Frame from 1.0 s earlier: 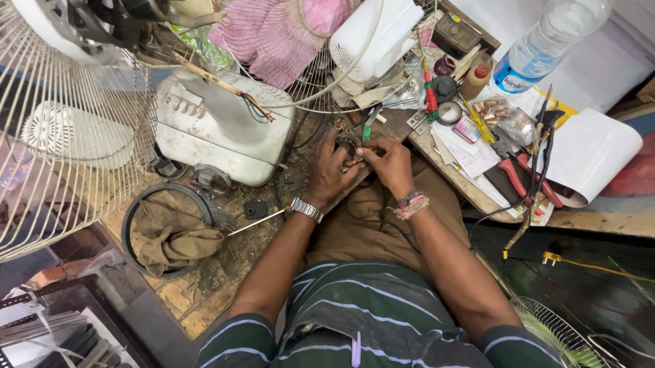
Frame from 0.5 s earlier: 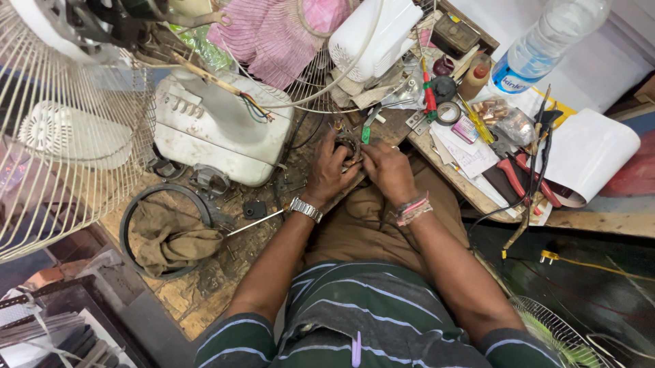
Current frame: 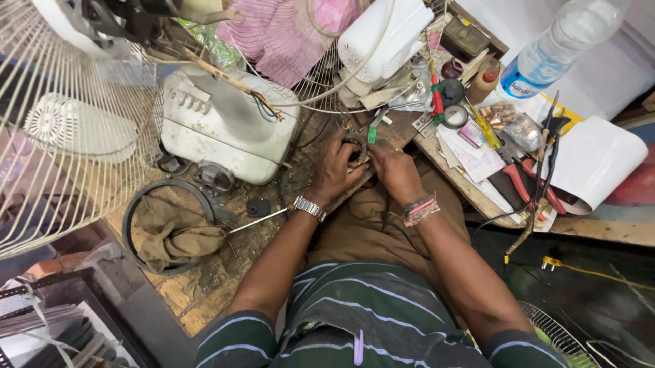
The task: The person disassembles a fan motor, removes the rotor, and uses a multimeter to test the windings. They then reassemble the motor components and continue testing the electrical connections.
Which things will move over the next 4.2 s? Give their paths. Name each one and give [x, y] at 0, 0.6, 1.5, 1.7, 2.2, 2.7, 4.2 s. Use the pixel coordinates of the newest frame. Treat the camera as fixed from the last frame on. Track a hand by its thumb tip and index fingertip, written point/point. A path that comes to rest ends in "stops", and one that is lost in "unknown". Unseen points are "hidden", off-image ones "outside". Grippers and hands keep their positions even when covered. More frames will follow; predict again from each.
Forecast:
left hand: [366, 165]/[356, 145] [365, 164]/[355, 139] [364, 163]/[351, 154] [364, 162]/[351, 154] [366, 161]/[352, 150] [366, 163]/[352, 154] [367, 163]/[355, 117]
right hand: [367, 152]/[365, 141] [363, 143]/[362, 135] [365, 143]/[361, 135] [363, 141]/[365, 135] [363, 136]/[363, 131] [370, 143]/[363, 136] [379, 127]/[384, 123]

